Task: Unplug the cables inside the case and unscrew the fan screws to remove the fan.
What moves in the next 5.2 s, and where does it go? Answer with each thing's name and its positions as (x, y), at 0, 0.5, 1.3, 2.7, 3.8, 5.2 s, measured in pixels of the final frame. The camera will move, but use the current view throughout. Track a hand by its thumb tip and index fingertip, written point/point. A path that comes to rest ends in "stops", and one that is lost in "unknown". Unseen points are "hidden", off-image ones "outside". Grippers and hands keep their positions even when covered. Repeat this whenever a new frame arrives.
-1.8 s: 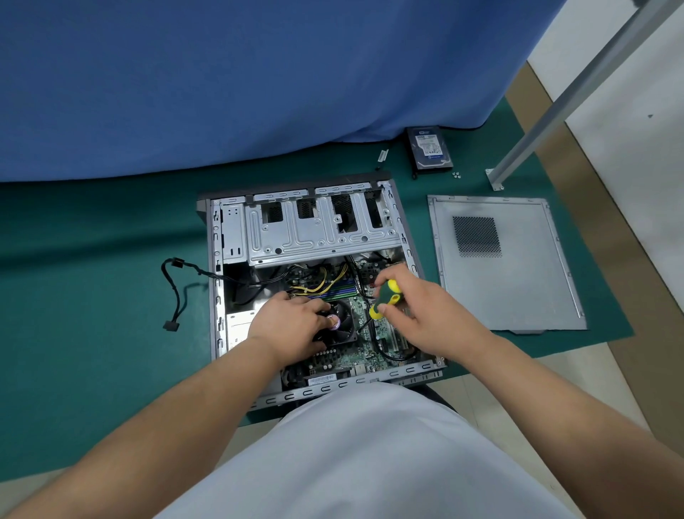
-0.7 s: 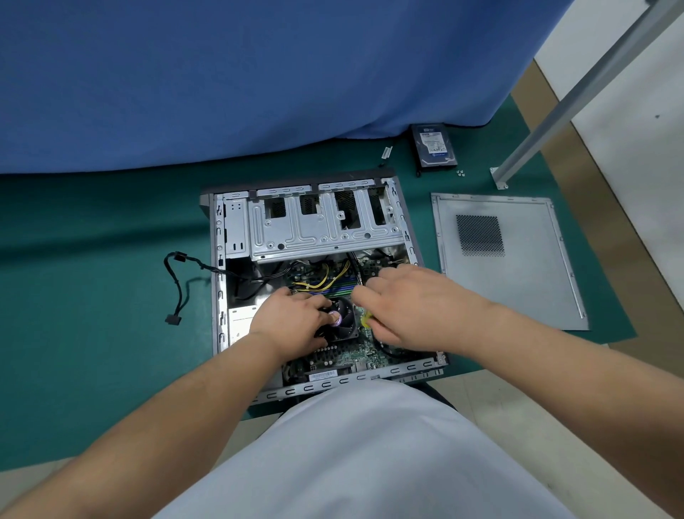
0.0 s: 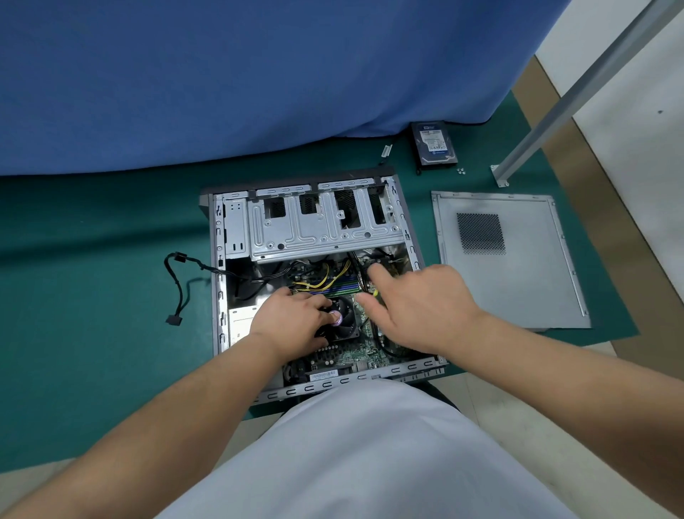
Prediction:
yellow and green screwdriver: (375, 297) (369, 315) (379, 299) (375, 310) hidden (365, 318)
right hand: (360, 298)/(382, 286) (355, 294)/(384, 276) (357, 297)/(382, 277) (356, 293)/(388, 272) (365, 314)/(376, 302) (367, 315)/(373, 302)

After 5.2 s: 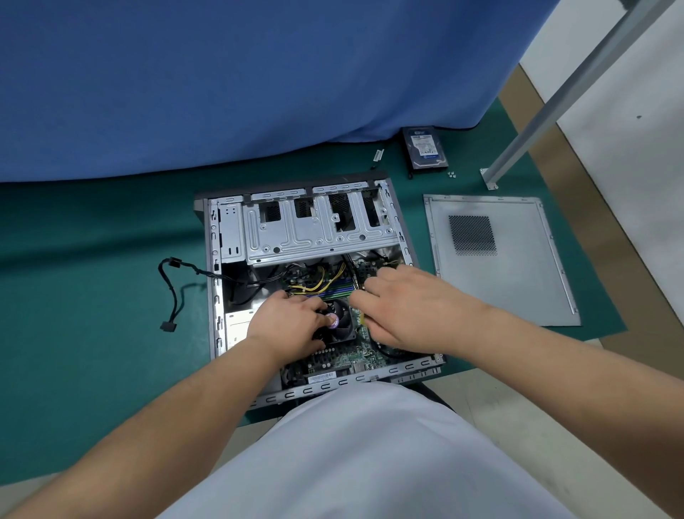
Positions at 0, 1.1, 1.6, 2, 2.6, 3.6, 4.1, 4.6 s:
yellow and green screwdriver: (362, 319) (372, 307) (377, 287) (370, 293) (340, 278) (317, 277) (302, 284) (290, 299)
left hand: (330, 337)/(336, 311) (330, 338)/(337, 312) (330, 338)/(338, 312) (317, 317)/(323, 297) (248, 293)/(250, 265) stops
right hand: (365, 315)/(370, 303) (349, 307)/(374, 292) (365, 310)/(359, 292) (359, 303)/(360, 273) (339, 277)/(340, 246) (321, 269)/(322, 244) (306, 288)/(298, 264) (270, 286)/(288, 262)

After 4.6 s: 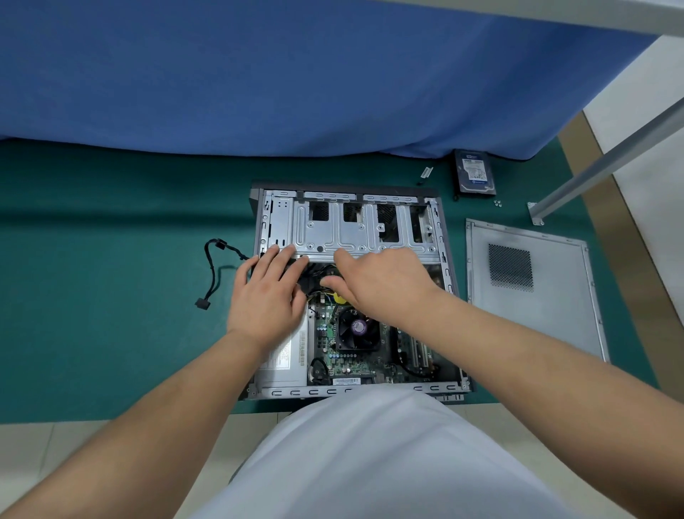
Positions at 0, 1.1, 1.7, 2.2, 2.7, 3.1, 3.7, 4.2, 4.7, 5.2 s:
yellow and green screwdriver: (340, 297) (333, 275) (329, 293) (330, 296) (330, 300) stops
left hand: (294, 284)/(299, 257) (300, 321)/(296, 291) (307, 289)/(304, 252) (304, 285)/(305, 255) (298, 282)/(305, 254) stops
right hand: (325, 282)/(343, 263) (319, 271)/(342, 260) (325, 291)/(329, 269) (324, 294)/(333, 281) (326, 305)/(319, 283) (323, 303)/(327, 282) (325, 297)/(340, 282) (316, 291)/(339, 270) (316, 277)/(344, 267) (316, 276)/(338, 263)

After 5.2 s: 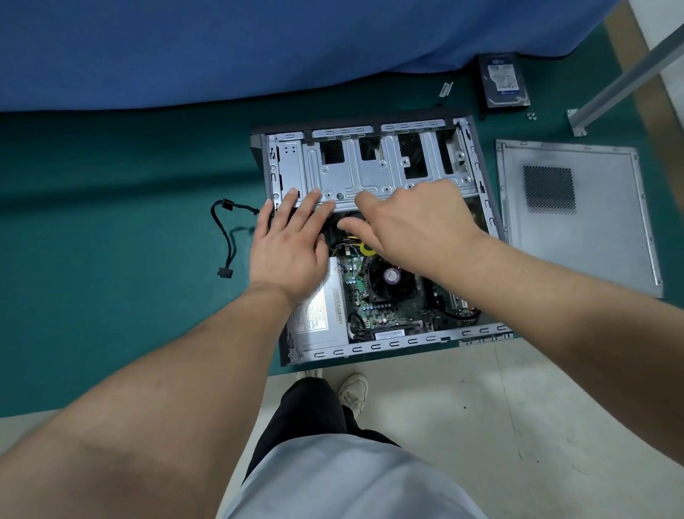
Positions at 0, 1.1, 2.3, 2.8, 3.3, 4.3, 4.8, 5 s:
yellow and green screwdriver: (368, 249) hidden (396, 234) (402, 240) (407, 245) (380, 258) (379, 265) (378, 268)
right hand: (345, 220)/(367, 203) (370, 249)/(348, 243) (387, 237)/(405, 190) (394, 240)/(412, 197) (397, 246)/(417, 202) (351, 257)/(388, 249) (341, 263)/(383, 257) (353, 247)/(381, 243)

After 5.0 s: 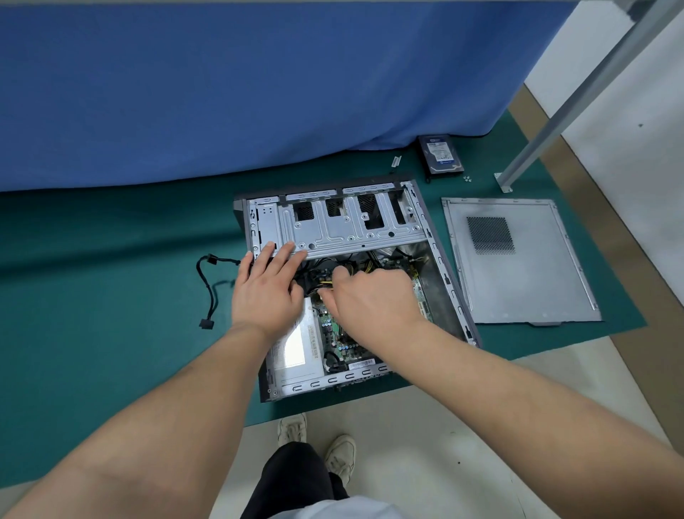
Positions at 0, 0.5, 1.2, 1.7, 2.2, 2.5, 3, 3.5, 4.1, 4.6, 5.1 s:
yellow and green screwdriver: (344, 307) (343, 314) (341, 317) (340, 319) (342, 321) (346, 318) (346, 316) (343, 317) hidden hidden hidden
right hand: (321, 290)/(345, 286) (320, 282)/(354, 275) (331, 315)/(341, 299) (331, 301)/(346, 289) (334, 305)/(346, 292) (327, 294)/(359, 283) (335, 291)/(358, 278) (324, 292)/(357, 284) (331, 299)/(348, 288) (334, 306)/(343, 292) (337, 310)/(333, 301)

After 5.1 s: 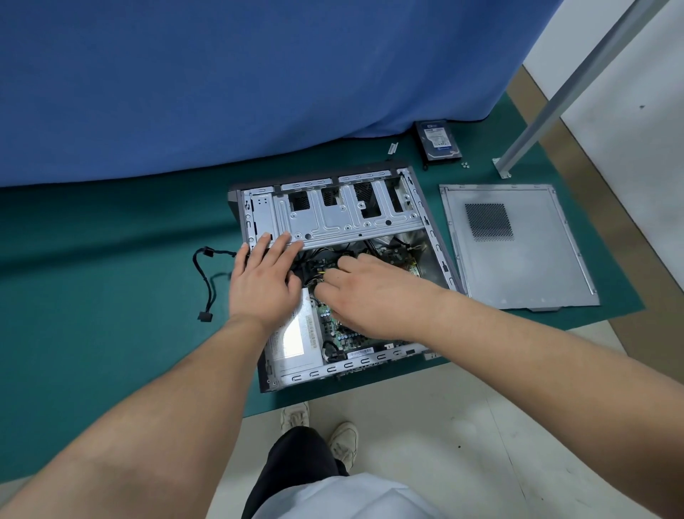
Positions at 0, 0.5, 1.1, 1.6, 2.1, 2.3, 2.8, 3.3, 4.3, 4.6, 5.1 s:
yellow and green screwdriver: hidden (347, 294) (413, 240) (468, 201) (438, 241) (440, 243) (443, 223) (443, 223) hidden hidden hidden
left hand: (289, 271)/(297, 241) (294, 269)/(298, 238) (397, 213)/(408, 222) (421, 180)/(421, 174) (361, 217)/(356, 193) (360, 218)/(355, 194) (329, 217)/(322, 207) (297, 250)/(291, 231) stops
right hand: (333, 302)/(330, 293) (351, 277)/(350, 261) (443, 257)/(438, 252) (467, 204)/(469, 218) (443, 250)/(449, 250) (444, 252)/(450, 251) (438, 212)/(434, 211) (331, 292)/(317, 284) (326, 291)/(324, 290) (328, 295)/(325, 294) (326, 297)/(325, 295)

